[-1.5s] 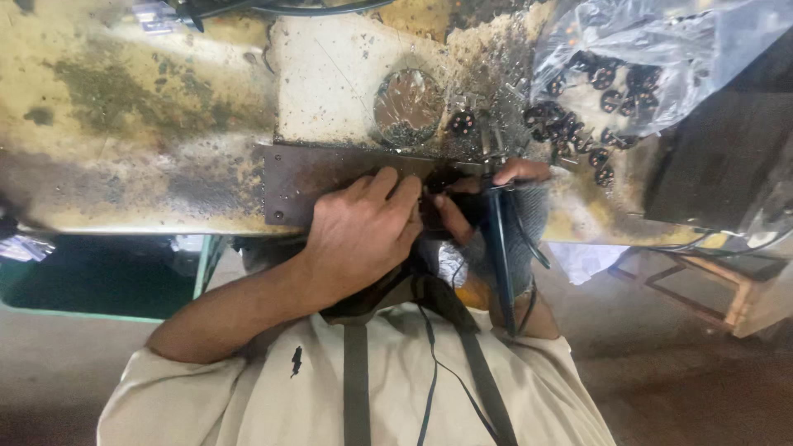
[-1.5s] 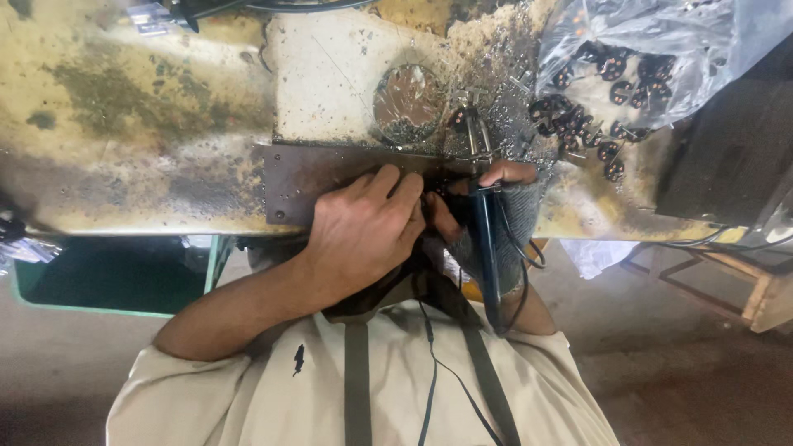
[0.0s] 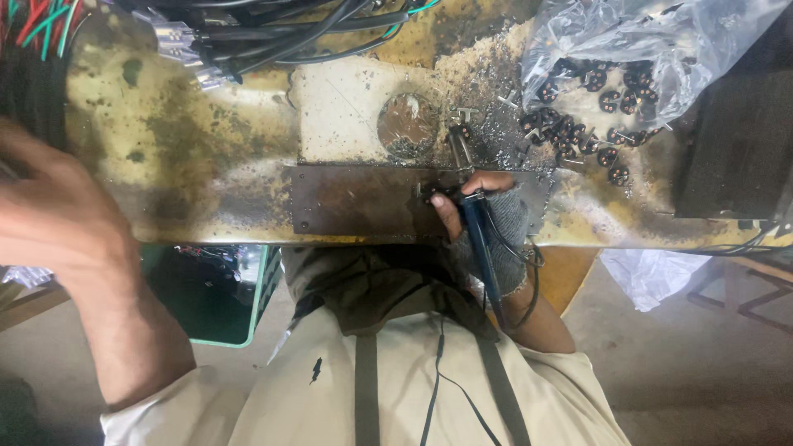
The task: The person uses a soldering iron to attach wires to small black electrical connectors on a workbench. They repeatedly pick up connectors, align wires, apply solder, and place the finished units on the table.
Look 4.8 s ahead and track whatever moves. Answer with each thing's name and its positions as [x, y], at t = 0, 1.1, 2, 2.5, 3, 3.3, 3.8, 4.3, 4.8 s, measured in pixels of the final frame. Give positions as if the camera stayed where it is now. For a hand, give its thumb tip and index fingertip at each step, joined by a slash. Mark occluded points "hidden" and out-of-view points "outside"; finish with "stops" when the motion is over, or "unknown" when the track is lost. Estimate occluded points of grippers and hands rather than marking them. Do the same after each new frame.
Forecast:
blue-handled soldering iron: [476, 225] [509, 225] [520, 230] [522, 233] [487, 236] [481, 245] [520, 281] [505, 288] [510, 289]
black cable with red and green wires: hidden [430, 221] [430, 219] [415, 223] [399, 157] [403, 203] [412, 222] [420, 220] [423, 218]
right hand: [440, 198]/[472, 194] [461, 215]/[509, 197] [465, 213]/[521, 199] [465, 215]/[500, 209] [447, 222]/[484, 205] [437, 232]/[478, 210] [487, 248]/[511, 243] [479, 255]/[499, 253] [487, 256]/[505, 255]

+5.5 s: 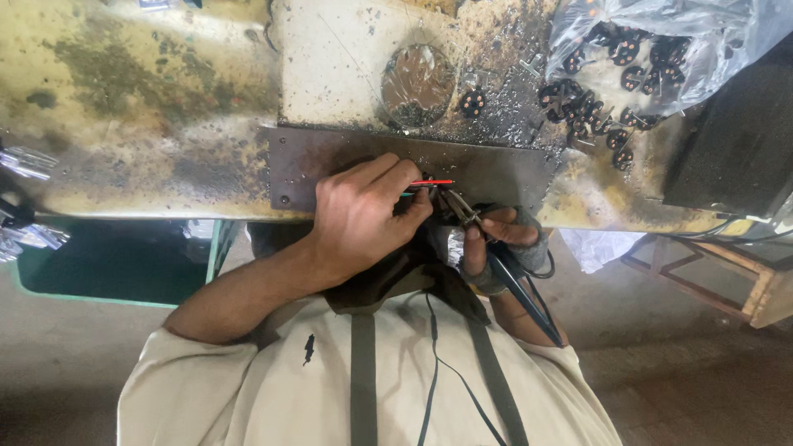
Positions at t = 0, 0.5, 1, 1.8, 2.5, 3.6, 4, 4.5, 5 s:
blue-handled soldering iron: [498, 258] [491, 263] [480, 264] [494, 261] [490, 287] [469, 254] [471, 251] [500, 243] [486, 217]
black cable with red and green wires: [410, 188] [410, 188] [410, 189] [418, 182] [426, 195] [432, 188] [436, 184] [435, 183] [414, 185]
left hand: [423, 189]/[406, 188] [424, 191]/[405, 188] [423, 195]/[405, 189] [425, 194]/[408, 184] [428, 213]/[412, 195] [428, 200]/[417, 188] [429, 197]/[419, 187] [430, 196]/[420, 183] [416, 200]/[410, 179]
right hand: [478, 230]/[493, 222] [469, 228]/[490, 226] [471, 231]/[492, 227] [471, 230]/[480, 222] [476, 256]/[493, 259] [452, 240]/[448, 237] [451, 237]/[449, 234] [488, 217]/[503, 211] [432, 192]/[465, 178]

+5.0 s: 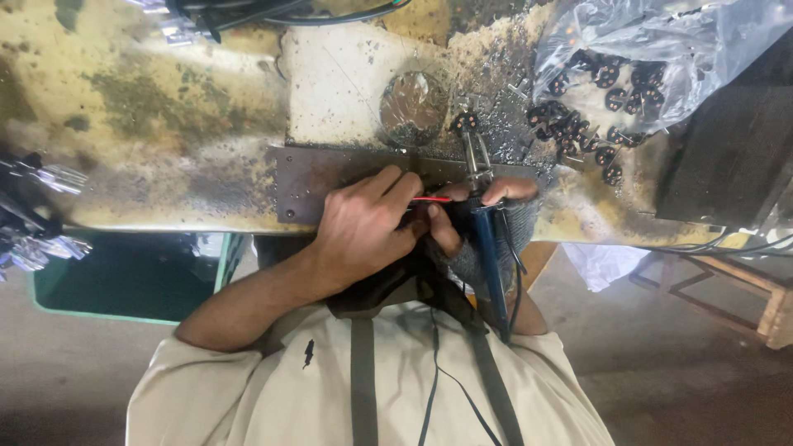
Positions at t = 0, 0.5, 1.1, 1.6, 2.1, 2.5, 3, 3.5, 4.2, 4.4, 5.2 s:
blue-handled soldering iron: [486, 233] [478, 234] [461, 230] [449, 234] [441, 234] [446, 234] [469, 274] [488, 271] [487, 274] [483, 276] [475, 277]
black cable with red and green wires: [415, 202] [414, 200] [378, 147] [367, 197] [376, 221] [391, 193] [390, 206] stops
round black connector: [423, 209] [416, 183] [408, 150] [410, 196] [415, 191] [408, 193] [413, 197] stops
left hand: [417, 216]/[410, 196] [417, 205]/[415, 193] [375, 147]/[365, 152] [390, 181]/[376, 185] [406, 219]/[404, 218] [389, 202]/[382, 198] [401, 204]/[389, 202] [406, 205]/[395, 201] stops
right hand: [433, 209]/[464, 196] [435, 195]/[470, 200] [417, 193]/[449, 192] [400, 204]/[440, 195] [407, 222]/[440, 200] [405, 221]/[441, 201] [449, 237]/[467, 240] [461, 238]/[480, 234] [468, 242]/[485, 237] [461, 242]/[477, 235] [456, 250]/[471, 247]

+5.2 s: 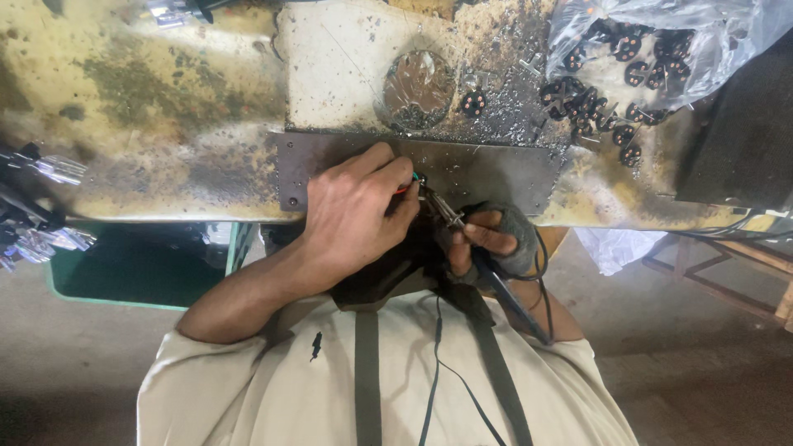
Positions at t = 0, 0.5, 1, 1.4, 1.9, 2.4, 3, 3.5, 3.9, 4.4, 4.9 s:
blue-handled soldering iron: [483, 263] [475, 253] [592, 171] [606, 171] [586, 169] [545, 201] [516, 207] [523, 194] [532, 200] [481, 205] [464, 207]
black cable with red and green wires: [401, 191] [403, 189] [414, 181] [415, 180] [419, 181] [420, 179] hidden hidden hidden [378, 199] [256, 80]
round black connector: [419, 182] [419, 181] [427, 173] [428, 171] [432, 172] [433, 169] [433, 172] [433, 174] [433, 176] [418, 175] [400, 5]
round black connector: hidden hidden hidden hidden [568, 94] [497, 151] [485, 155] [474, 157] [465, 160] [436, 170] [425, 173]
left hand: [413, 189]/[400, 188] [413, 189]/[400, 185] [420, 182]/[408, 179] [421, 181]/[409, 176] [422, 181]/[412, 174] [427, 182]/[413, 175] [430, 190]/[420, 174] [428, 185]/[416, 175] [427, 184]/[415, 178] [400, 191]/[373, 156] [204, 71]/outside
right hand: [464, 235]/[480, 232] [462, 231]/[486, 229] [597, 98]/[634, 100] [589, 108]/[641, 106] [570, 105]/[637, 95] [505, 151]/[540, 156] [517, 183]/[500, 155] [506, 162]/[506, 138] [463, 163]/[525, 132] [430, 177]/[481, 161] [415, 169]/[463, 165]

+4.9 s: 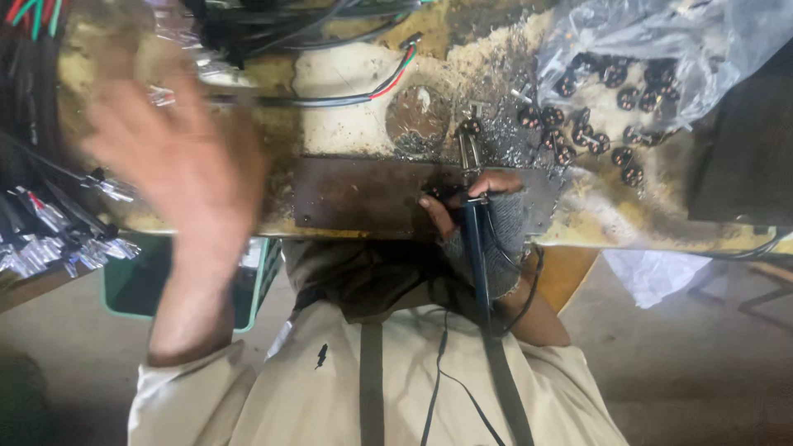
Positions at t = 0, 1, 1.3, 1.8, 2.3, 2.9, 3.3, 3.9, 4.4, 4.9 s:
blue-handled soldering iron: [476, 229] [476, 229] [509, 230] [496, 234] [512, 232] [504, 230] [502, 232] [503, 236] [508, 234] [508, 243]
black cable with red and green wires: hidden hidden [424, 230] [420, 207] [414, 210] [420, 207] [423, 207] [410, 215] [410, 225] [399, 157]
left hand: [242, 110]/[165, 35] [63, 168]/[66, 168] [424, 246]/[409, 246] [413, 212]/[417, 196] [422, 215]/[421, 200] [410, 218]/[418, 183] [415, 218]/[419, 182] [424, 213]/[423, 200] [429, 222]/[427, 211] [405, 159]/[395, 152]
right hand: [429, 193]/[473, 189] [442, 200]/[473, 192] [455, 209]/[487, 203] [446, 209]/[476, 200] [454, 209]/[500, 197] [449, 209]/[470, 208] [445, 217]/[472, 208] [452, 203]/[500, 196] [457, 206]/[509, 194] [450, 216]/[504, 203]

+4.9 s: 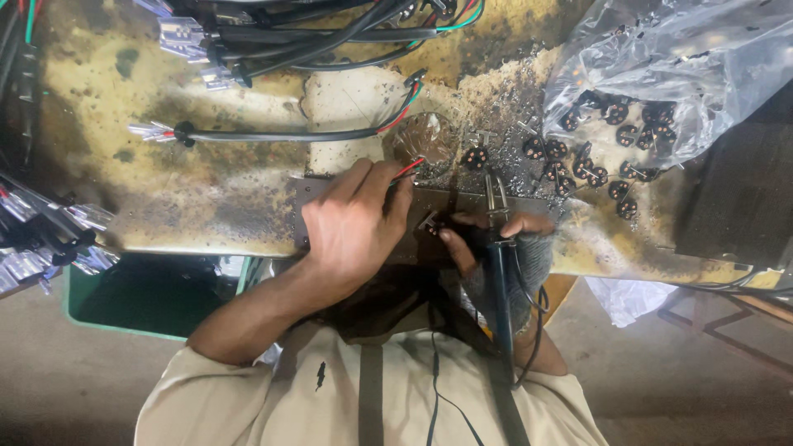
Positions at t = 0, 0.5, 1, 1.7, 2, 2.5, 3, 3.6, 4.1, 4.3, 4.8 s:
blue-handled soldering iron: [502, 266] [486, 279] [474, 310] [503, 311] [511, 309] [503, 309] [499, 309] [488, 298] [462, 285] [455, 291] [473, 281]
black cable with red and green wires: [398, 177] [399, 237] [407, 241] [423, 237] [424, 238] [425, 234] [424, 233] [419, 230] stops
left hand: [404, 179]/[395, 172] [419, 236]/[414, 227] [422, 244]/[414, 238] [433, 244]/[419, 233] [433, 245]/[418, 235] [432, 241]/[419, 231] [431, 239]/[417, 232] [427, 238]/[413, 228] [424, 237]/[412, 227] [422, 237]/[409, 228] [413, 249]/[409, 220]
right hand: [445, 236]/[500, 227] [443, 259]/[495, 231] [465, 280]/[483, 282] [481, 274]/[483, 272] [476, 282]/[489, 282] [482, 286]/[495, 285] [475, 276]/[489, 280] [466, 269]/[477, 268] [444, 279]/[431, 267] [439, 284]/[439, 270] [424, 249]/[446, 237]

